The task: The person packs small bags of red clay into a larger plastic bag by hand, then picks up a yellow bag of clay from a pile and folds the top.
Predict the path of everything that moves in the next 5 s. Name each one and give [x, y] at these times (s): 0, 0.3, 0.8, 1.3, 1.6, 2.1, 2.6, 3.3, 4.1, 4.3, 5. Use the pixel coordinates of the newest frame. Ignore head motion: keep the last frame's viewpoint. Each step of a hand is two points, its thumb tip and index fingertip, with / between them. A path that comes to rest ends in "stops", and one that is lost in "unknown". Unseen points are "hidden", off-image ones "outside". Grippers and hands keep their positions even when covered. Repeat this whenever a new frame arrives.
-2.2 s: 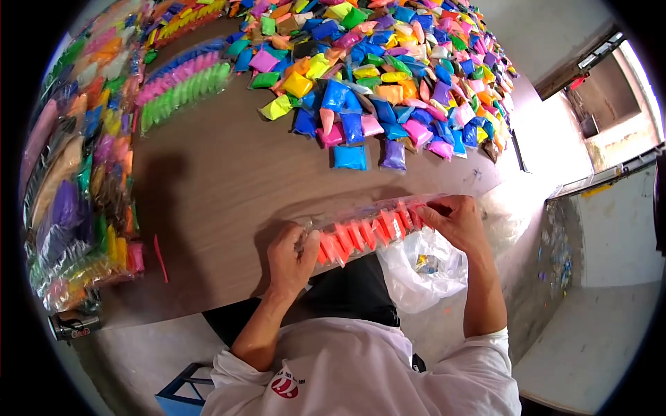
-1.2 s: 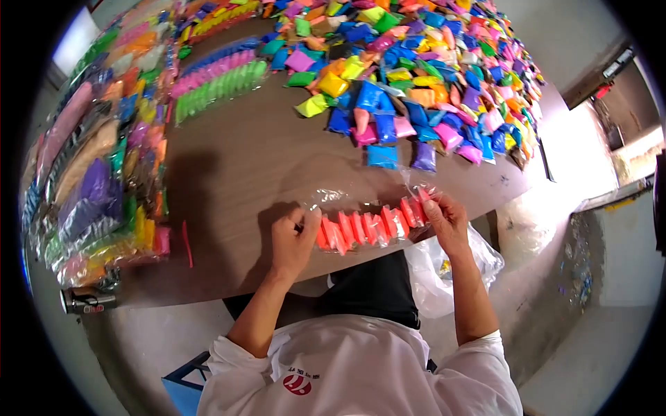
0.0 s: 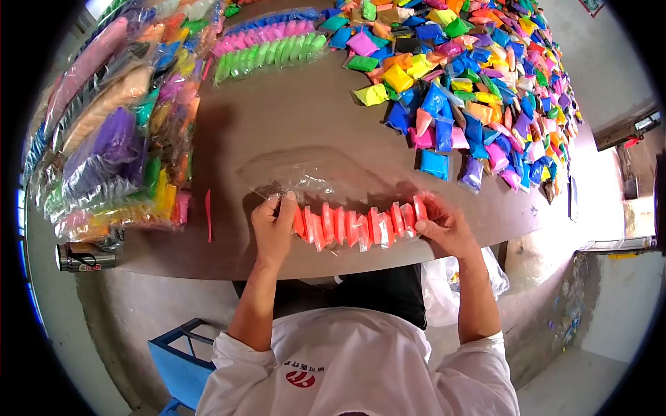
right hand: [417, 223]/[417, 196] [448, 230]/[457, 222] [380, 265]/[378, 251] [394, 261]/[390, 247] [395, 258]/[394, 248] [389, 260]/[394, 253] [362, 270]/[363, 256] [347, 272]/[348, 265] [365, 251]/[362, 241] [364, 250]/[366, 238] [358, 229]/[363, 220]

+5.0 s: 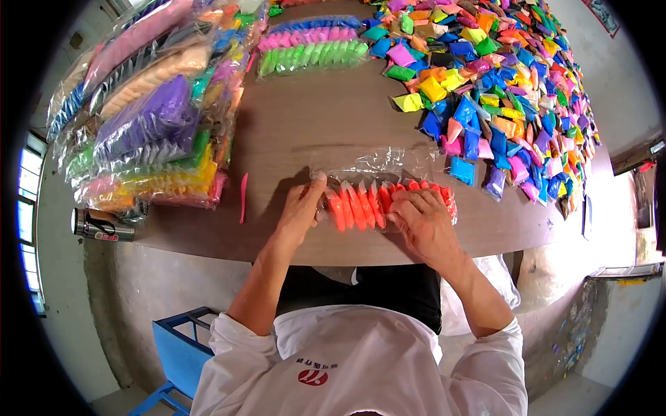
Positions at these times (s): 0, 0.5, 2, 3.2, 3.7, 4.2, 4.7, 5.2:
clear plastic bag of red clay packets: [387, 203] [386, 195] [407, 196] [399, 204] [391, 205] [392, 210] [386, 211] [386, 212]
left hand: [324, 174]/[328, 198] [352, 172]/[345, 175] [366, 198]/[357, 200] [363, 185]/[361, 187] [359, 186]/[350, 195] [357, 184]/[350, 197] [312, 173]/[315, 187] [349, 185]/[341, 198]
right hand: [393, 219]/[398, 210] [395, 195]/[400, 189] [465, 183]/[463, 168] [429, 192]/[427, 185] [400, 195]/[398, 179] [383, 197]/[378, 187] [376, 204]/[375, 196] [378, 200]/[373, 196]

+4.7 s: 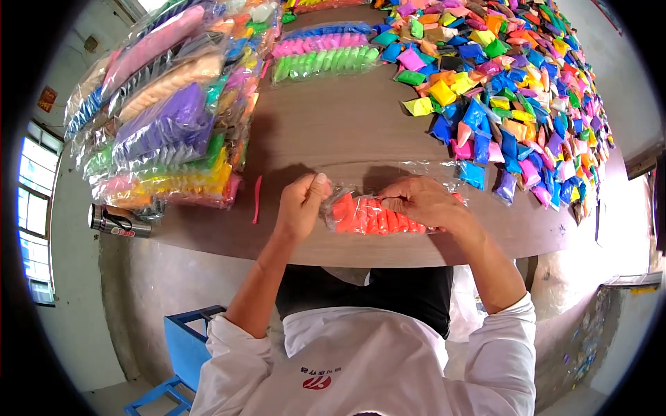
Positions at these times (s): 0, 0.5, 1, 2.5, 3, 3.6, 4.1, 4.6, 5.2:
clear plastic bag of red clay packets: [393, 213] [393, 215] [394, 215] [408, 215] [408, 217] [403, 217] stops
left hand: [321, 175]/[325, 189] [358, 188]/[350, 201] [362, 192]/[358, 198] [372, 195]/[362, 201] [372, 195]/[360, 203] [372, 194]/[360, 201] [373, 196]/[363, 202] stops
right hand: [383, 206]/[383, 199] [385, 202]/[381, 199] [388, 202]/[386, 201] [451, 203]/[452, 197] [456, 207]/[457, 197] [425, 203]/[427, 196] [425, 202]/[427, 193] [412, 183]/[413, 166] [395, 204]/[402, 160]

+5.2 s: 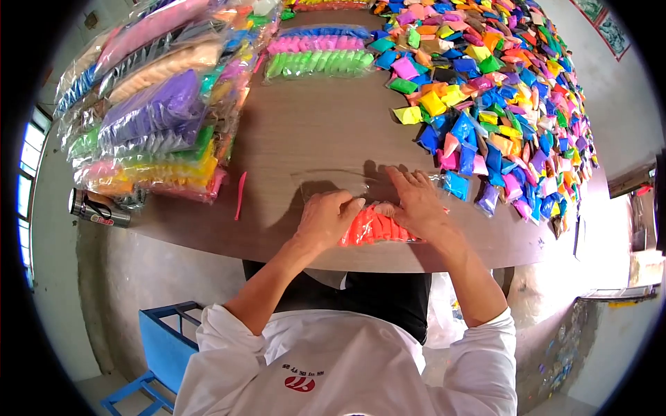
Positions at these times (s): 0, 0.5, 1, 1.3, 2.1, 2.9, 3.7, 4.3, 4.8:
left hand: [361, 202]/[348, 210] [373, 215]/[351, 212] [371, 214]/[350, 213] [371, 215]/[348, 214] [341, 208]/[337, 220] [278, 197]/[298, 221] [313, 226]/[305, 235] stops
right hand: [379, 209]/[389, 167] [385, 198]/[391, 177] [387, 198]/[388, 191] [388, 211]/[389, 200] [389, 223]/[383, 215] [388, 223]/[385, 218] [419, 215]/[416, 208] [459, 168]/[452, 188] [460, 201]/[460, 198]

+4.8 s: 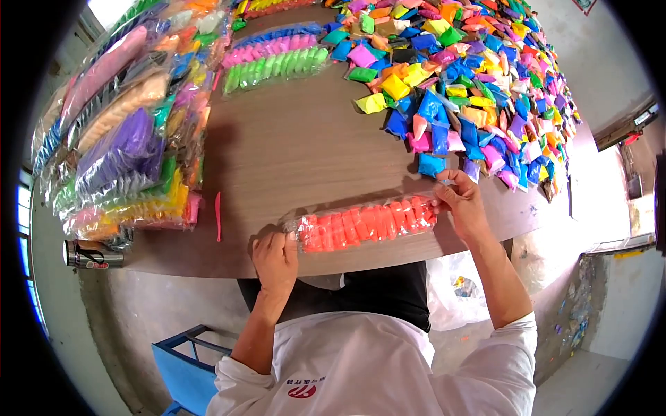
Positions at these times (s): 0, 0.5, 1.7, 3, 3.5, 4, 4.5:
clear plastic bag of red clay packets: [365, 225] [371, 228] [364, 230] [284, 164] [274, 136] [269, 92] [266, 79]
left hand: [291, 235]/[285, 246] [293, 233]/[287, 244] [296, 231]/[289, 240] [295, 234]/[289, 244] [316, 217]/[308, 227] [317, 220]/[304, 233] [316, 220]/[304, 235]
right hand: [438, 184]/[437, 180] [443, 210]/[439, 205] [408, 245]/[415, 218] [314, 145]/[316, 118] [283, 148]/[270, 125] [274, 98]/[260, 82] [261, 82]/[255, 71]

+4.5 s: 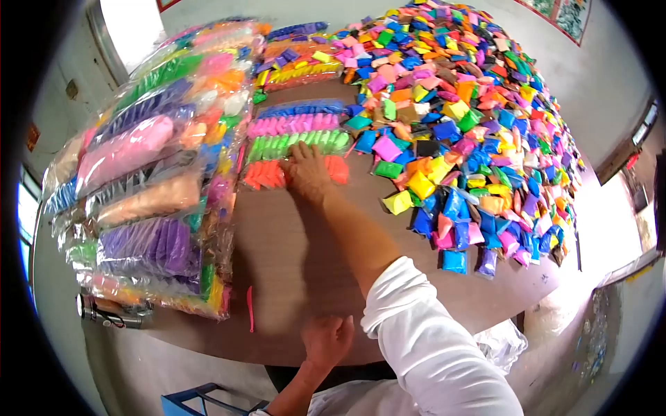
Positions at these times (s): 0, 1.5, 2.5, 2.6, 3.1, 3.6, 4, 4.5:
small yellow clay packet: [398, 202] [373, 230] [383, 310] stops
left hand: [350, 320]/[340, 333] [348, 319]/[336, 329] [382, 322]/[363, 331] stops
right hand: [289, 174]/[283, 162] [382, 226]/[386, 223] [386, 308]/[381, 308] [382, 307]/[377, 307] [378, 315]/[375, 313] stops

